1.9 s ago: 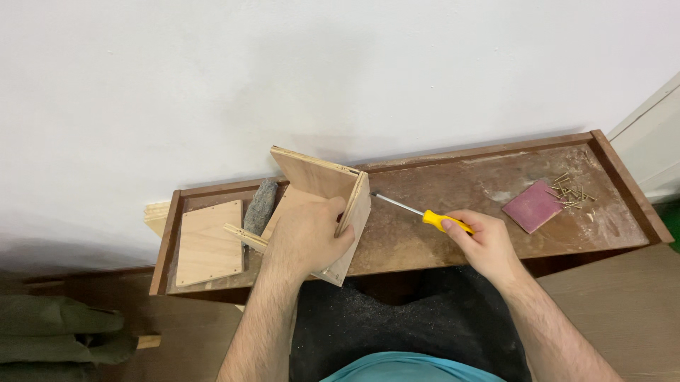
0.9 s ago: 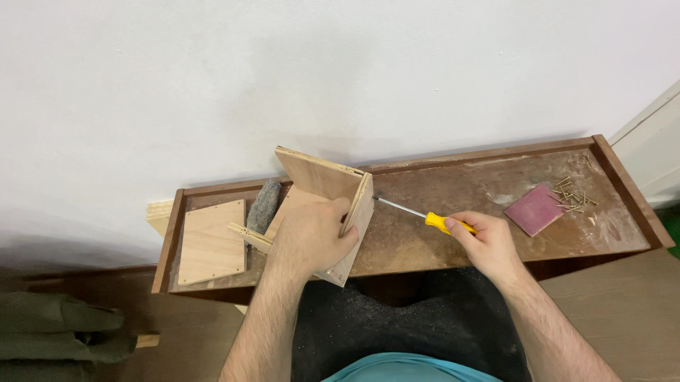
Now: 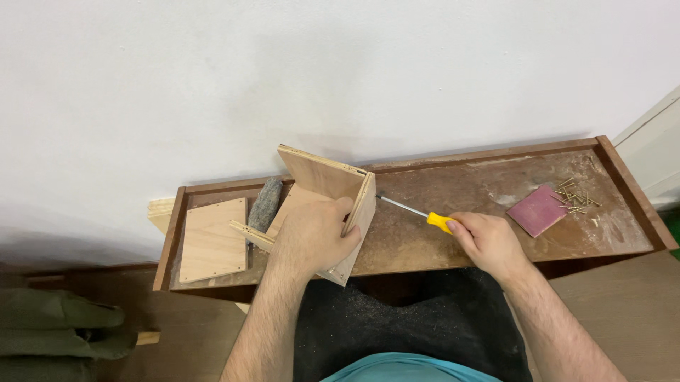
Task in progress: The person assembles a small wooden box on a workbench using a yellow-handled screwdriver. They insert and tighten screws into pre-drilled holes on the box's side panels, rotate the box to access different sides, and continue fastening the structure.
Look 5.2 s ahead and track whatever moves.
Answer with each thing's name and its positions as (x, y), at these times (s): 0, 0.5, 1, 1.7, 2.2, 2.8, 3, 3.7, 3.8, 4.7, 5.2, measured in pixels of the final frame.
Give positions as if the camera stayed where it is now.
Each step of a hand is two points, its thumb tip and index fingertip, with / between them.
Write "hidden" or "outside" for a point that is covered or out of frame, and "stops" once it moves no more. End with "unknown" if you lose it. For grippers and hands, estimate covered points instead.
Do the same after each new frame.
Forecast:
right hand: (452, 225)/(449, 223) (449, 225)/(451, 209) (440, 224)/(444, 211) (442, 223)/(444, 205) (443, 224)/(444, 207) (442, 220)/(446, 218) (439, 216)/(438, 229) (441, 218)/(445, 211) (442, 217)/(444, 204) (445, 217)/(445, 228) (445, 216)/(445, 204)

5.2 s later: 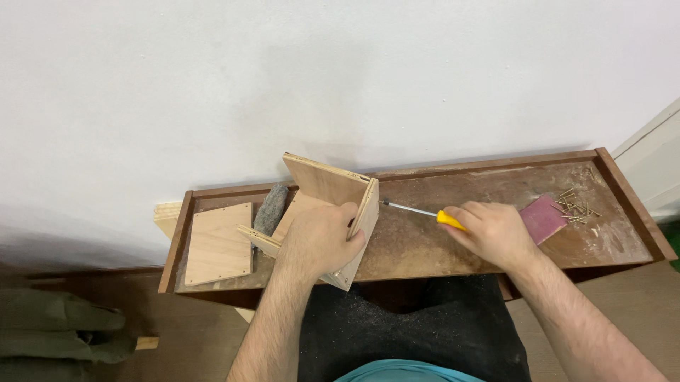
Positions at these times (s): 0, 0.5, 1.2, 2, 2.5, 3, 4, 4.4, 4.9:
yellow-handled screwdriver: (440, 216) (440, 218) (440, 218) (439, 221) (435, 239) (445, 221) stops
right hand: (447, 225)/(447, 213) (446, 225)/(448, 215) (448, 226)/(446, 214) (444, 234)/(448, 223) (448, 224)/(442, 235) (457, 224)/(453, 227) (450, 227)/(450, 224) (446, 233)/(452, 216) (450, 229)/(451, 214)

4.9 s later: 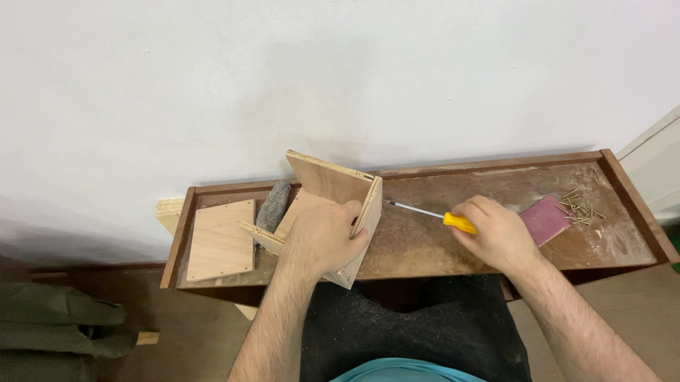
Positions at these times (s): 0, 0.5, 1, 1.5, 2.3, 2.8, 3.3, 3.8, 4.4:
right hand: (454, 228)/(455, 214) (458, 219)/(453, 224) (453, 230)/(458, 214) (459, 237)/(458, 226) (456, 236)/(459, 221) (459, 233)/(462, 222) (410, 223)/(409, 209) (398, 213)/(397, 211) (404, 207)/(408, 211)

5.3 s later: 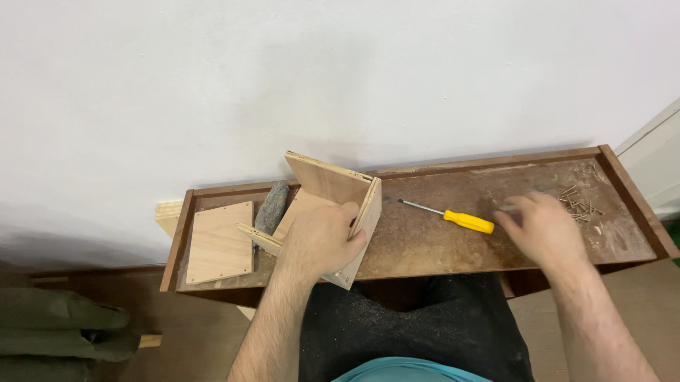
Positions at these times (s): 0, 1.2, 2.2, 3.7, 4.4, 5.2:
yellow-handled screwdriver: (447, 214) (447, 214) (448, 216) (496, 247) (485, 243) (471, 246)
partly built plywood box: (334, 222) (357, 224) stops
square plywood panel: (328, 180) (346, 185) (339, 209) stops
left hand: (359, 232)/(343, 232) (375, 265)/(356, 274) (379, 303)/(355, 289) (288, 223)/(276, 214) (321, 225)/(314, 217) (363, 243)/(335, 224)
right hand: (498, 216)/(506, 207) (402, 222)/(408, 186) (453, 209)/(450, 224) (517, 269)/(509, 251) (502, 265)/(498, 247) (490, 263)/(483, 254)

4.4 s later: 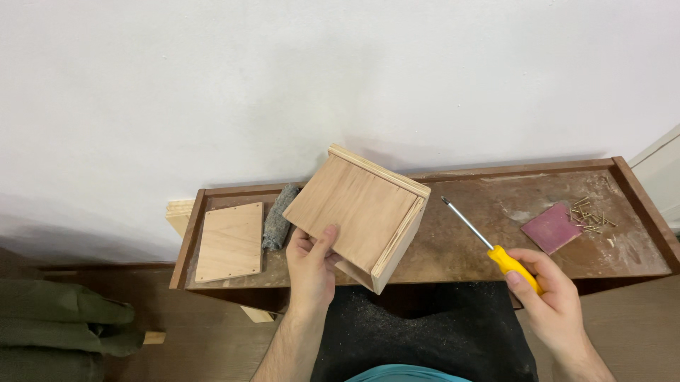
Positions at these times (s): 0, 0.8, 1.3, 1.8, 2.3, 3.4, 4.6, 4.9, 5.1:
yellow-handled screwdriver: (495, 251) (481, 254) (493, 243) (490, 244) (490, 246) (492, 238) (469, 250) stops
square plywood panel: (351, 211) (349, 213) (348, 207) (348, 208) (347, 208) (341, 202) (352, 215) (310, 208) (303, 207)
left hand: (331, 228)/(325, 219) (374, 248)/(346, 227) (384, 248)/(351, 230) (383, 250)/(350, 229) (383, 250)/(350, 229) (377, 245)/(344, 226) (364, 236)/(363, 226) (336, 230)/(333, 216) (321, 235)/(310, 217)
right hand: (512, 274)/(508, 256) (500, 272)/(492, 263) (506, 263)/(510, 238) (494, 266)/(504, 228) (491, 270)/(502, 239) (515, 261)/(515, 244) (481, 267)/(485, 260) stops

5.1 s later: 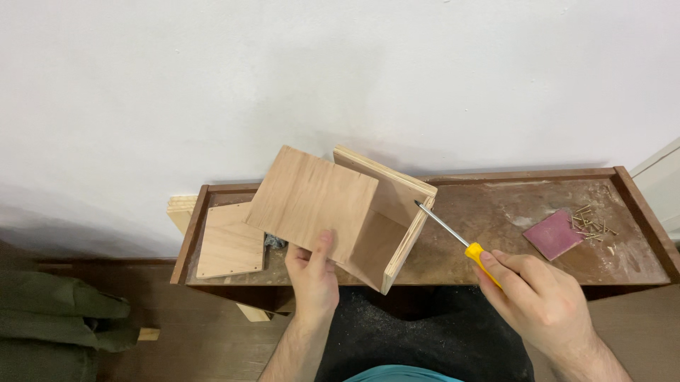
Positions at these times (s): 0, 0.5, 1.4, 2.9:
yellow-handled screwdriver: (472, 249) (505, 256) (521, 259) (493, 251)
square plywood panel: (312, 204) (232, 221) (225, 235) (223, 238)
left hand: (327, 233)/(316, 216) (213, 243)/(211, 229) (197, 238)/(195, 245) (399, 272)/(400, 245)
right hand: (480, 270)/(488, 259) (518, 276)/(526, 268) (543, 272)/(544, 264) (528, 256)/(531, 293)

